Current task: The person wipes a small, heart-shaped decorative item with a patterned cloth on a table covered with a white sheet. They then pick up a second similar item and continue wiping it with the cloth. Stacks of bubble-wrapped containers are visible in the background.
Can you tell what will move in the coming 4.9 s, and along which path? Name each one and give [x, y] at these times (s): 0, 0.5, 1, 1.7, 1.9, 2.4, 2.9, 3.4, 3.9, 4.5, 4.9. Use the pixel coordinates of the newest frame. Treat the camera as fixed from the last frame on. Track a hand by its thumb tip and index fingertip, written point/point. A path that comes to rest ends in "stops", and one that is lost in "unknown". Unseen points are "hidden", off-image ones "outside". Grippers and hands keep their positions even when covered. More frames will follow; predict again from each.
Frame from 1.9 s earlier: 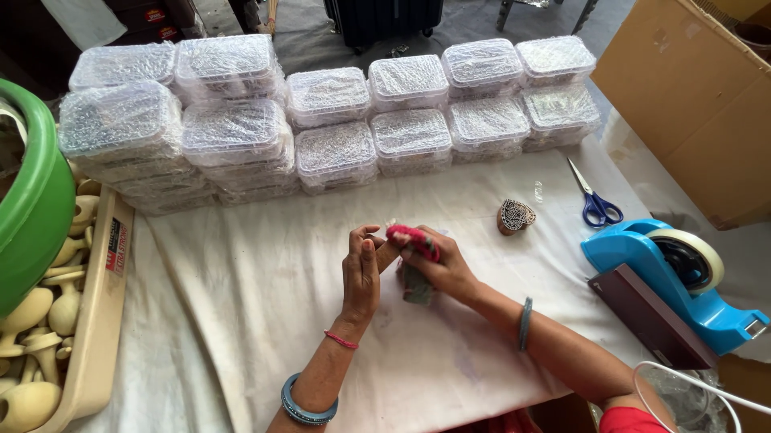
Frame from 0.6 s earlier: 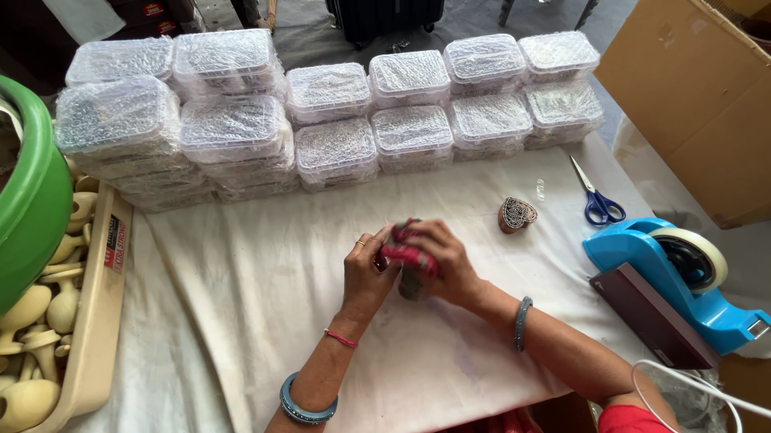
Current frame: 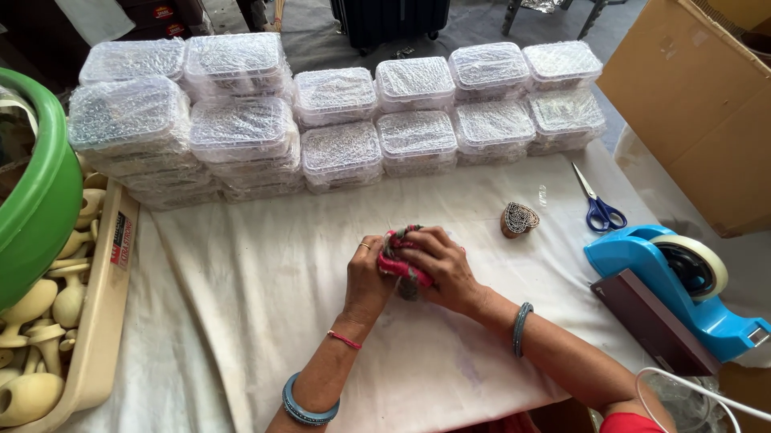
carved paisley wooden stamp block: [397, 249] [392, 246] [387, 238] [377, 238] [384, 241] [388, 244] [386, 246] [394, 270] [372, 249] [388, 248] [387, 247]
red and green patterned cloth: [405, 261] [413, 250] [435, 245] [404, 273] [402, 270] [406, 271] [402, 268] [406, 258] [412, 269] [404, 272] [403, 272]
left hand: [399, 256]/[392, 239] [407, 254]/[393, 245] [389, 242]/[384, 226] [357, 230]/[378, 221] [363, 231]/[391, 230] [369, 228]/[398, 231] [373, 229]/[398, 240] [383, 234]/[400, 253] [351, 226]/[382, 228] [364, 230]/[393, 227] [366, 231]/[394, 231]
right hand: [409, 275]/[400, 249] [411, 257]/[404, 231] [431, 241]/[427, 226] [401, 289]/[388, 268] [403, 284]/[393, 260] [400, 293]/[389, 272] [401, 288]/[388, 263] [407, 269]/[397, 245] [414, 274]/[403, 260] [399, 290]/[390, 268] [394, 288]/[389, 265]

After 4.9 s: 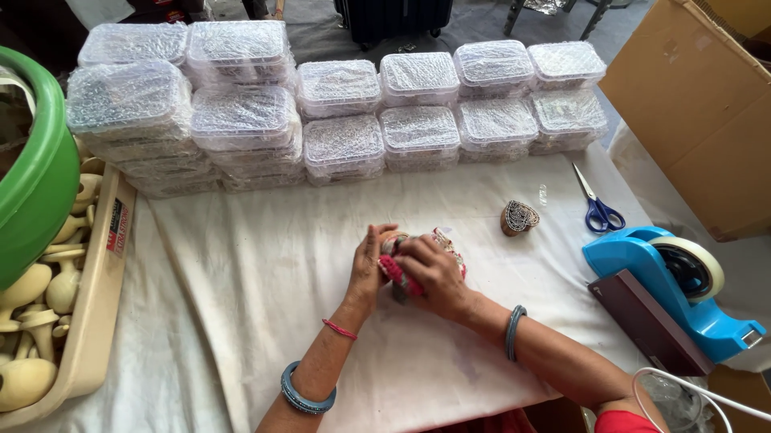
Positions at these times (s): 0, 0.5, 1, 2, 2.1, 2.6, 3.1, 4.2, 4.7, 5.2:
red and green patterned cloth: [406, 268] [411, 260] [425, 250] [404, 258] [401, 258] [414, 253] [424, 253] [405, 270] [403, 254] [410, 244]
left hand: [370, 226]/[398, 227] [367, 225]/[391, 235] [368, 224]/[395, 232] [396, 252]/[377, 210] [396, 251]/[375, 207] [398, 247]/[374, 203] [403, 245]/[359, 199] [369, 227]/[395, 230] [361, 224]/[388, 232] [366, 229]/[386, 242]
right hand: [397, 284]/[393, 260] [406, 265]/[403, 244] [416, 243]/[413, 224] [406, 275]/[389, 254] [405, 277]/[388, 257] [408, 253]/[404, 235] [415, 240]/[411, 230] [403, 285]/[393, 265] [398, 292]/[383, 260] [412, 263]/[401, 232]

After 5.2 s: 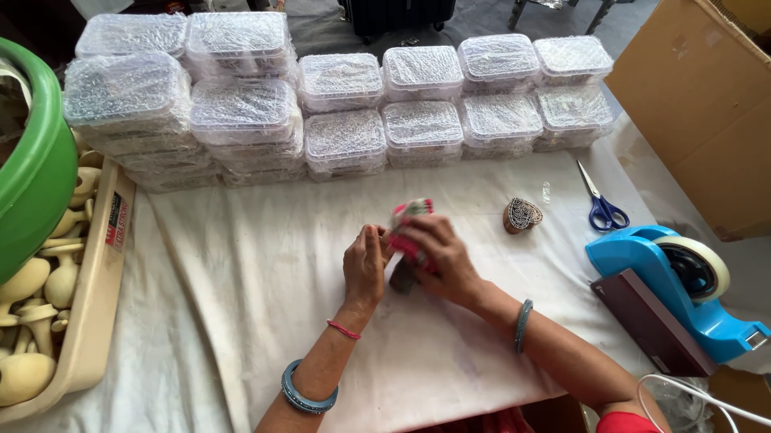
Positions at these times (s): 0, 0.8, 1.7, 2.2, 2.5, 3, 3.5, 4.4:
carved paisley wooden stamp block: [387, 244] hidden [396, 245] [379, 241] [395, 259] [377, 243] stops
red and green patterned cloth: [411, 242] [407, 258] [427, 250] [405, 258] [413, 246] [410, 250] [404, 261] [404, 256]
left hand: [367, 226]/[386, 240] [379, 225]/[390, 257] [378, 225]/[407, 228] [359, 214]/[391, 237] [380, 224]/[396, 257] [357, 214]/[383, 238] [351, 213]/[379, 233] [350, 213]/[381, 232]
right hand: [413, 261]/[402, 230] [397, 271]/[403, 261] [420, 232]/[424, 221] [409, 279]/[386, 262] [412, 255]/[398, 239] [412, 266]/[399, 249] [405, 284]/[390, 267] [404, 271]/[393, 255]

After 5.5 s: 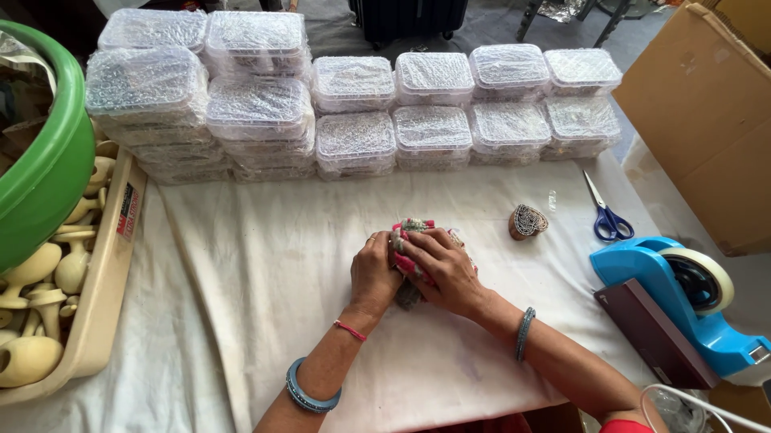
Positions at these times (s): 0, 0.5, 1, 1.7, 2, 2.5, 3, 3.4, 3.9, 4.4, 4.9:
carved paisley wooden stamp block: hidden [402, 239] [396, 243] [391, 247] [397, 242] [406, 234] [397, 233] [403, 234] [403, 224] [400, 235] [418, 237]
red and green patterned cloth: [410, 254] [424, 256] [414, 253] [414, 245] [413, 242] [428, 263] [421, 263] [422, 259] [433, 252] [421, 243] [444, 266]
left hand: [396, 259]/[394, 241] [406, 247]/[400, 229] [399, 247]/[396, 231] [403, 250]/[390, 224] [395, 249]/[389, 214] [400, 229]/[402, 224] [386, 225]/[397, 228] [391, 227]/[399, 228] [408, 237]/[398, 215] [412, 248]/[401, 220] [425, 258]/[414, 222]
right hand: [405, 265]/[399, 243] [420, 252]/[416, 230] [421, 262]/[409, 231] [417, 261]/[406, 230] [413, 268]/[396, 242] [419, 251]/[423, 239] [414, 260]/[419, 244] [405, 259]/[418, 234] [427, 242]/[434, 226] [423, 252]/[410, 231] [444, 246]/[434, 239]

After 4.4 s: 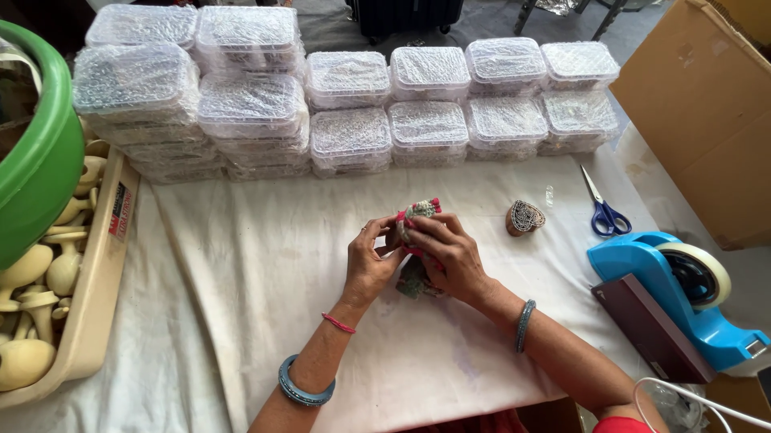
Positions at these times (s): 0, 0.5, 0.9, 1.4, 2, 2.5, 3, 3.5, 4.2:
carved paisley wooden stamp block: [396, 232] [415, 235] [395, 236] [395, 229] [380, 235] [387, 234] [380, 230] [385, 237] [381, 229]
red and green patterned cloth: [418, 241] [442, 263] [413, 248] [414, 245] [426, 253] [410, 251] [413, 251] [409, 250] [412, 261]
left hand: [409, 245]/[398, 218] [422, 256]/[410, 220] [385, 223]/[396, 208] [380, 222]/[396, 213] [360, 220]/[382, 213] [371, 225]/[390, 213] [360, 219]/[378, 206] [372, 223]/[391, 211] [362, 219]/[380, 206]
right hand: [420, 250]/[406, 228] [441, 244]/[431, 236] [411, 263]/[406, 223] [404, 267]/[392, 249] [420, 254]/[419, 231] [405, 268]/[391, 246] [406, 265]/[394, 246] [402, 263]/[392, 240] [401, 279]/[389, 256]

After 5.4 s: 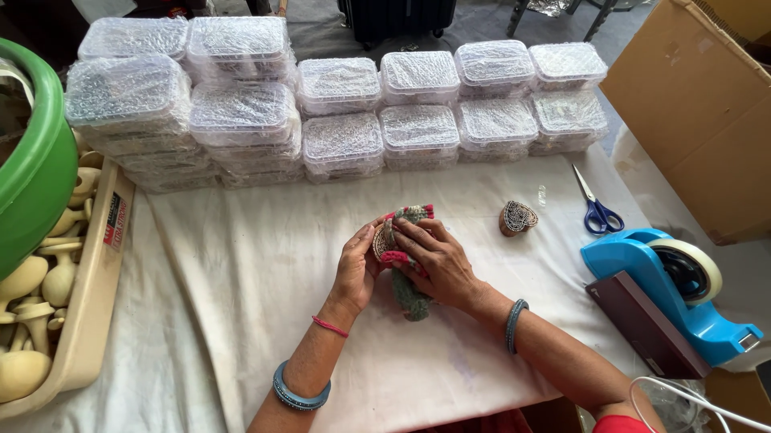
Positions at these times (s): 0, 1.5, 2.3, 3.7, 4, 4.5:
carved paisley wooden stamp block: [384, 241] [386, 233] [407, 234] [400, 231] [408, 234] [405, 239]
red and green patterned cloth: [407, 255] [409, 256] [435, 250] [431, 260] stops
left hand: [367, 226]/[389, 215] [377, 228]/[390, 214] [411, 250]/[405, 223] [404, 245]/[393, 225] [410, 250]/[399, 228] [405, 257]/[405, 228]
right hand: [396, 261]/[393, 232] [403, 262]/[396, 237] [429, 222]/[427, 220] [428, 222]/[414, 225] [435, 219]/[423, 220] [427, 227]/[425, 233]

